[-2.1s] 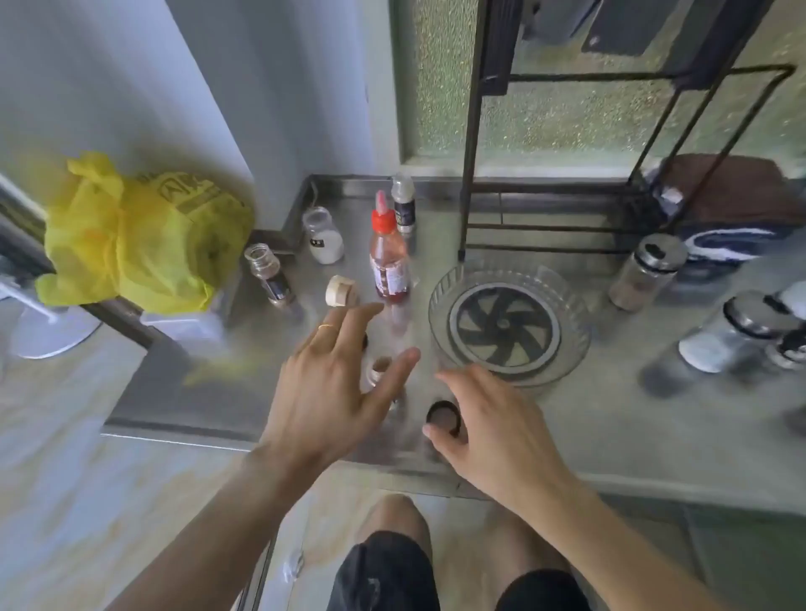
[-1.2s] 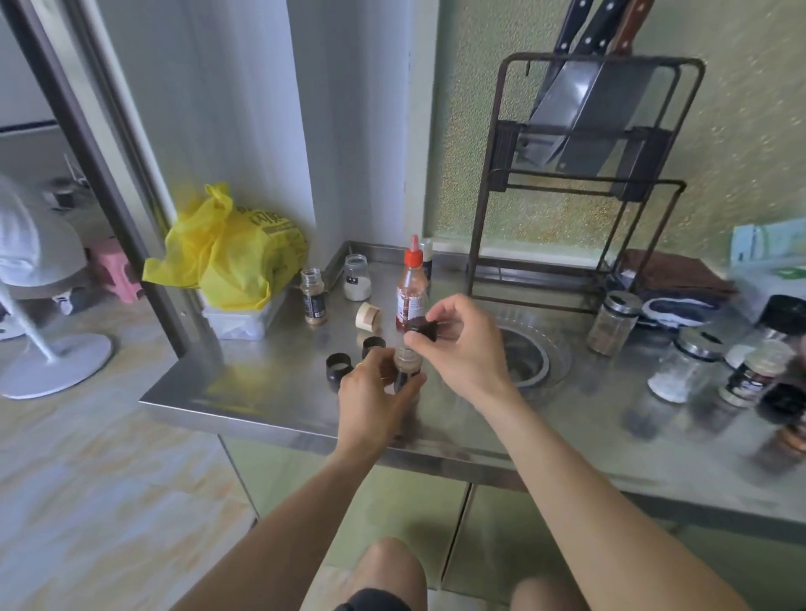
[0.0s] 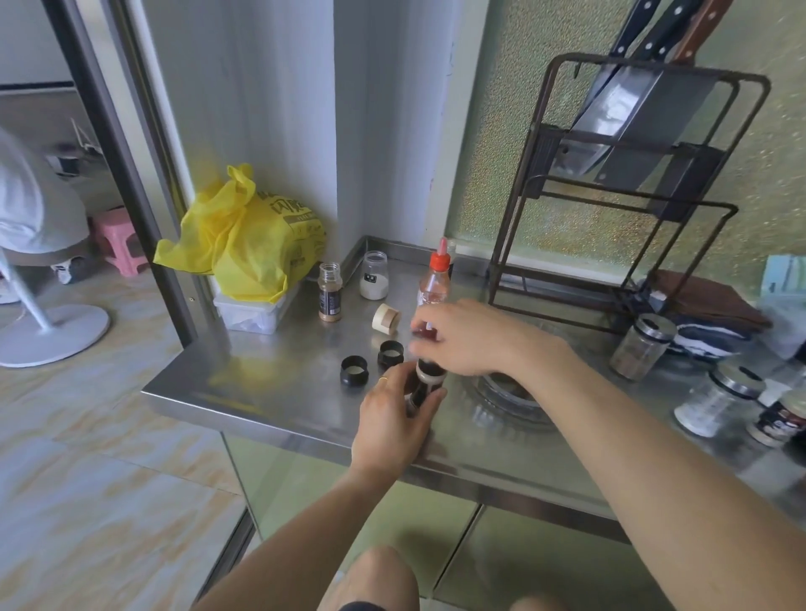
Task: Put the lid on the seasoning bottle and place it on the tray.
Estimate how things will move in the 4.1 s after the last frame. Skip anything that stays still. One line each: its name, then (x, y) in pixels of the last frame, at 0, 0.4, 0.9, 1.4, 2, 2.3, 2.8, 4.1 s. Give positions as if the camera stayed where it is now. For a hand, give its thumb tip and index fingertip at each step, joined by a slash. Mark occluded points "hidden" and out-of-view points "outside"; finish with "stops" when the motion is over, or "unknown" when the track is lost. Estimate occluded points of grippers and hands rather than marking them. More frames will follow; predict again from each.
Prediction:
pale spice bottle with black label: (422, 385) (420, 385) (423, 385) (502, 313) (492, 321) stops
black bottle cap: (431, 364) (431, 353) (434, 356) (517, 283) (498, 295) stops
brown spice bottle with black label: (330, 294) (330, 294) (330, 294) (330, 294) (330, 294) (330, 294) (330, 286) (451, 383)
black bottle cap: (390, 354) (390, 354) (390, 354) (390, 354) (390, 354) (390, 354) (389, 352) (467, 356)
left hand: (441, 389)/(422, 372) (442, 389)/(426, 372) (439, 393)/(429, 372) (473, 378)/(468, 345) (477, 384)/(481, 349) (450, 381)/(454, 363) (335, 299)/(307, 283) (471, 404)/(459, 377)
right hand: (412, 340)/(426, 338) (420, 371)/(421, 343) (416, 381)/(440, 346) (492, 315)/(504, 319) (487, 333)/(501, 322) (484, 326)/(493, 308) (392, 346)/(395, 319) (467, 378)/(458, 343)

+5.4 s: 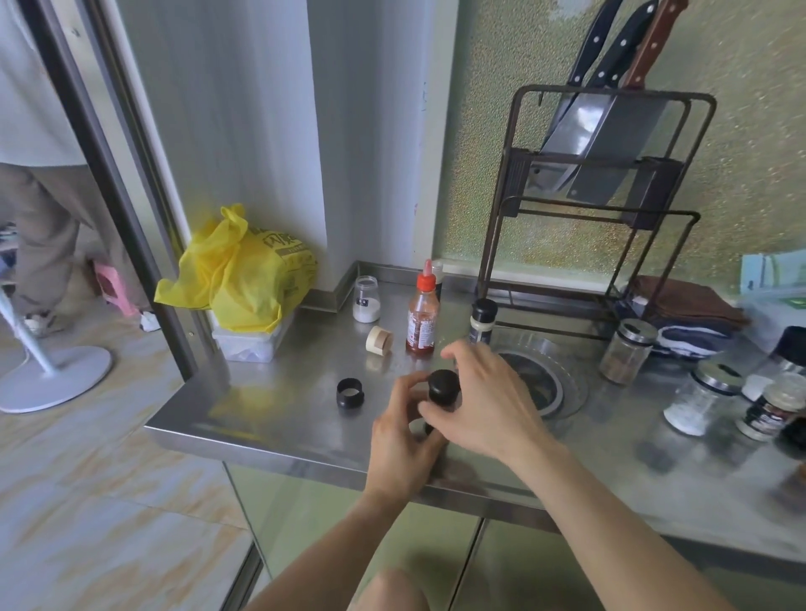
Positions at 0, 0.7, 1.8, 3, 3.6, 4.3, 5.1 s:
brown spice bottle with black label: (431, 416) (435, 415) (474, 348) stops
black bottle cap: (442, 385) (444, 386) (486, 324) (476, 322) stops
cream spice bottle with black label: (438, 280) (438, 280) (438, 280) (438, 280) (438, 280) (378, 266) (436, 416)
black bottle cap: (350, 393) (350, 393) (350, 393) (361, 396) (378, 400) (399, 405) (441, 387)
left hand: (447, 423)/(434, 380) (450, 423)/(431, 387) (439, 422)/(436, 395) (375, 292)/(350, 277) (439, 276)/(451, 244) (383, 258)/(375, 234) (448, 426)/(438, 389)
right hand: (420, 395)/(441, 352) (428, 396)/(442, 354) (467, 343)/(493, 332) (352, 397)/(353, 371) unknown

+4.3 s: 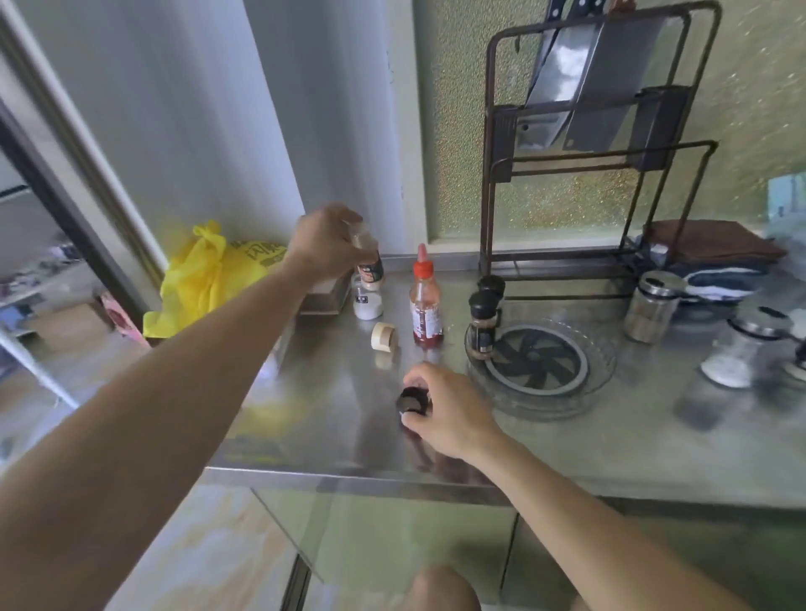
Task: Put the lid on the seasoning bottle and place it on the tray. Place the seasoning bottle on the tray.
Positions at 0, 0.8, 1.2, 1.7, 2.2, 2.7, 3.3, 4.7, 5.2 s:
cream spice bottle with black label: (368, 261) (452, 413) (452, 419) (452, 417) (456, 418) (453, 419) (457, 418) (487, 350) (487, 350)
black bottle cap: (413, 403) (452, 383) (455, 386) (456, 384) (456, 389) (455, 388) (457, 386) (487, 318) (487, 318)
red sauce squeeze bottle: (426, 306) (426, 306) (426, 306) (426, 306) (426, 306) (426, 306) (426, 306) (432, 256) (537, 271)
left hand: (372, 250)/(360, 226) (467, 421)/(450, 384) (466, 421)/(444, 383) (465, 424)/(445, 385) (462, 427)/(446, 389) (462, 423)/(446, 390) (465, 435)/(445, 387) (451, 241)/(430, 237) (563, 264)/(545, 242)
right hand: (405, 411)/(402, 381) (458, 403)/(459, 381) (447, 404)/(454, 382) (443, 403)/(460, 381) (443, 411)/(460, 380) (448, 405)/(459, 372) (440, 432)/(462, 384) (520, 368)/(531, 340) (580, 360)/(590, 339)

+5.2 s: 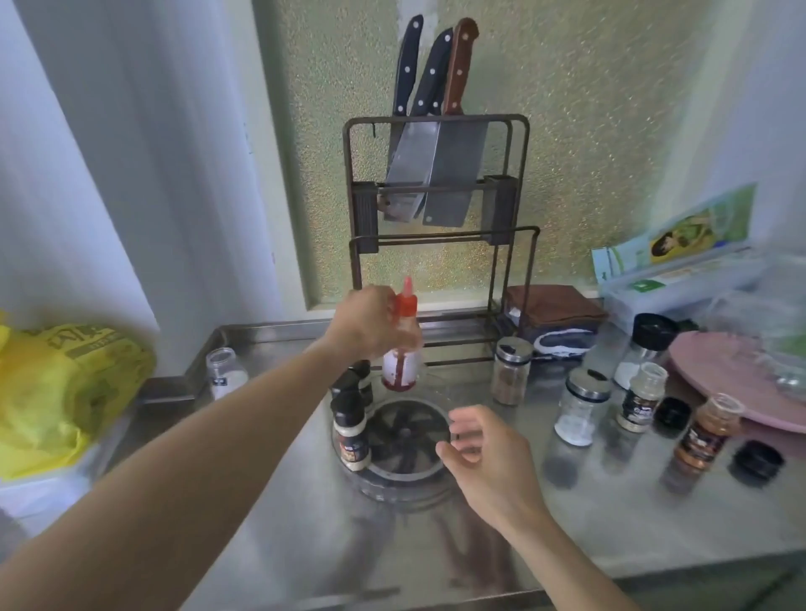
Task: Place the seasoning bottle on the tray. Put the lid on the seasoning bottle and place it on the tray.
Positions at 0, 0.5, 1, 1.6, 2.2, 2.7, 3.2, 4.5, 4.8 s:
red sauce squeeze bottle: (402, 345) (390, 371) (403, 366) stops
small glass jar of white seasoning: (227, 374) (227, 374) (227, 374) (211, 387) (433, 547) (501, 517) (501, 518) (440, 421) (387, 450)
beige jar lid: (240, 429) (240, 429) (240, 429) (246, 420) (443, 496) (507, 483) (505, 494) (460, 374) (390, 409)
left hand: (420, 340)/(405, 317) (420, 357)/(384, 334) (223, 360)/(174, 346) (229, 389)/(211, 369) (463, 574)/(443, 514) (520, 533)/(501, 486) (519, 533)/(500, 485) (352, 463)/(327, 448) (351, 470)/(336, 445)
right hand: (441, 441)/(449, 416) (445, 448)/(450, 425) (267, 491)/(266, 462) (233, 435)/(243, 400) (450, 519)/(402, 479) (506, 512)/(520, 482) (488, 501)/(536, 481) (425, 429)/(451, 395) (374, 451)/(402, 428)

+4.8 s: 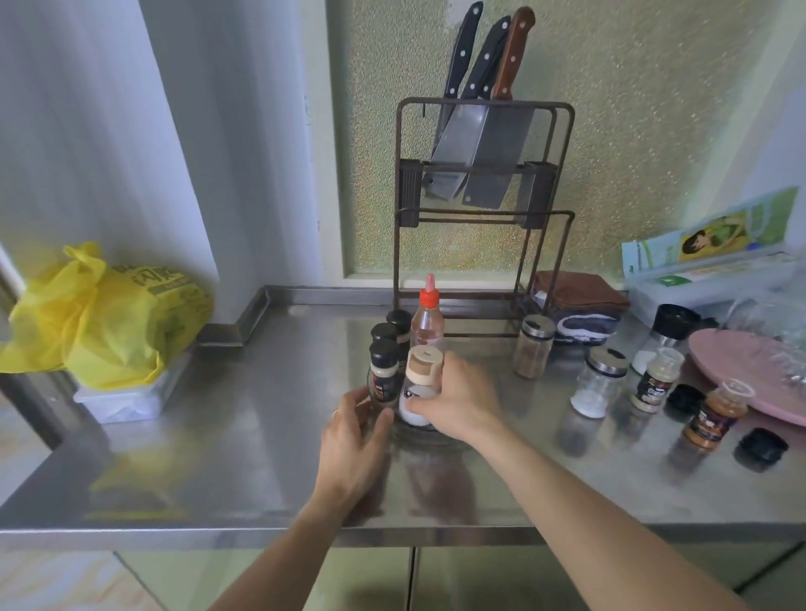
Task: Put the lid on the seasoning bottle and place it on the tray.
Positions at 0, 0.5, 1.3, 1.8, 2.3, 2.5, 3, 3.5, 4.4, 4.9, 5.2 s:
small glass jar of white seasoning: (418, 399) (404, 361) stops
beige jar lid: (424, 364) (406, 329) stops
orange spice bottle: (717, 416) (717, 416) (729, 409) (693, 402) (498, 425) (489, 436) (485, 451) (484, 453) (477, 426) (437, 349) (440, 353)
black bottle cap: (761, 448) (761, 448) (769, 440) (779, 371) (510, 394) (501, 408) (501, 422) (499, 421) (488, 392) (443, 324) (443, 329)
left hand: (386, 413)/(373, 391) (375, 407)/(369, 389) (745, 436)/(705, 398) (722, 423)/(699, 404) (524, 438)/(508, 436) (516, 448)/(498, 442) (514, 463)/(497, 450) (515, 461)/(495, 453) (506, 443)/(480, 406) (450, 344)/(436, 329) (447, 352)/(431, 336)
right hand: (409, 397)/(434, 381) (413, 411)/(430, 380) (771, 444)/(785, 409) (757, 382)/(780, 354) (513, 415)/(512, 385) (504, 428)/(483, 395) (489, 438)/(483, 400) (487, 439)/(488, 394) (482, 412)/(491, 381) (537, 404)/(523, 385) (570, 429)/(559, 409)

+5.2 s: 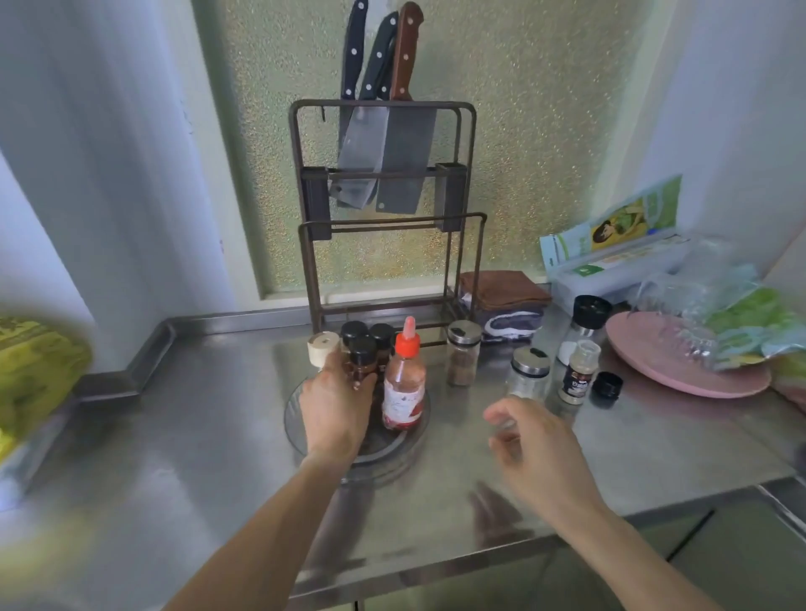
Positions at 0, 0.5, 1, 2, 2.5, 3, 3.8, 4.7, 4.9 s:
white spice bottle with black label: (578, 373) (578, 373) (580, 362) (432, 475) (413, 483) (416, 483) (342, 390) (349, 395) (349, 395)
black bottle cap: (606, 387) (606, 387) (618, 384) (446, 446) (419, 450) (422, 454) (345, 362) stops
left hand: (367, 374)/(349, 358) (565, 404)/(565, 375) (594, 387)/(565, 366) (453, 491)/(439, 461) (439, 495)/(422, 462) (438, 496)/(418, 462) (357, 397)/(341, 382) (505, 397)/(502, 360) (489, 375)/(457, 348)
right hand: (496, 442)/(483, 422) (614, 414)/(613, 395) (617, 393)/(607, 373) (435, 464)/(445, 443) (406, 478)/(431, 446) (419, 474)/(405, 423) (428, 452)/(427, 420) (536, 399)/(555, 382) (511, 385)/(554, 356)

